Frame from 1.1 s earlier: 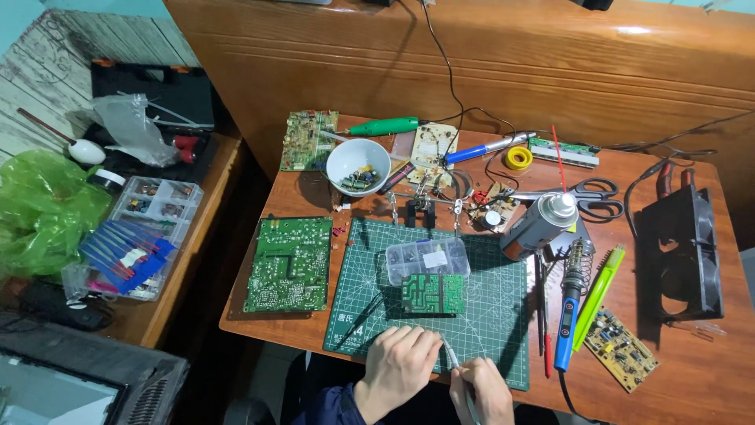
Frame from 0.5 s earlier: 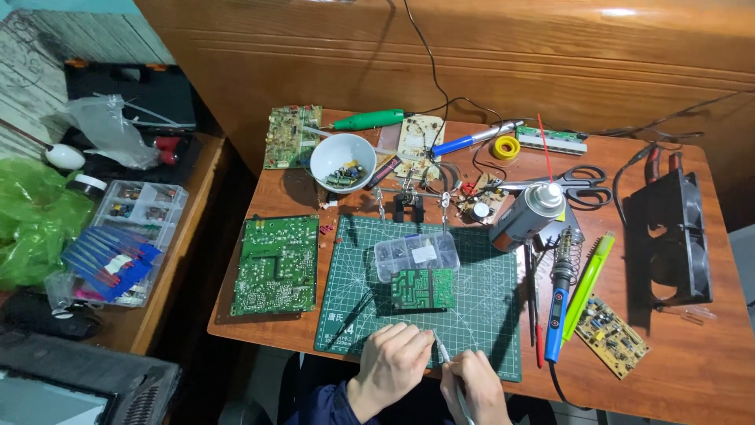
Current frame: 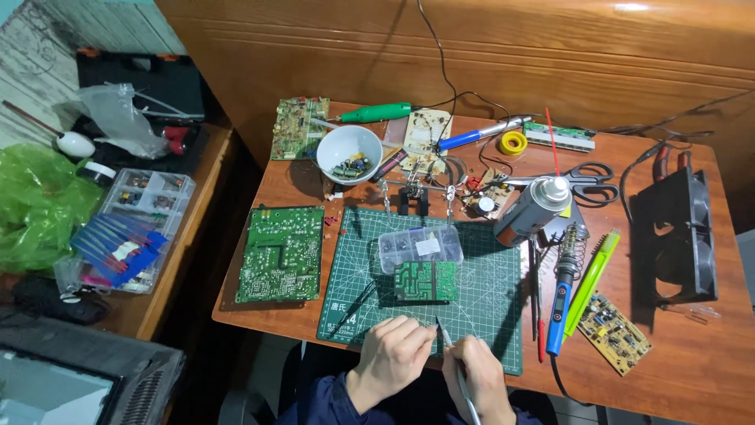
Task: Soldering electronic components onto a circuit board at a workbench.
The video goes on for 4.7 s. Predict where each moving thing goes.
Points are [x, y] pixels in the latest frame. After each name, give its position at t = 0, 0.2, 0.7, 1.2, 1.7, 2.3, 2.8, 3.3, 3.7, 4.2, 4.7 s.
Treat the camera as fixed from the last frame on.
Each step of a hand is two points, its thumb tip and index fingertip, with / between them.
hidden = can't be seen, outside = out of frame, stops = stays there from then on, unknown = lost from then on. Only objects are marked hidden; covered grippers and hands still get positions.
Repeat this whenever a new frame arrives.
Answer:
silver craft knife: [458, 372] [459, 372] [469, 361] [475, 354] [480, 357] [471, 349] [484, 370] [460, 375] stops
right hand: [448, 350]/[454, 366] [449, 352]/[453, 363] [460, 350]/[461, 344] [464, 344]/[467, 334] [469, 340]/[476, 349] [465, 342]/[460, 332] [476, 345]/[472, 346] [449, 356]/[456, 365] [446, 362]/[454, 377] stops

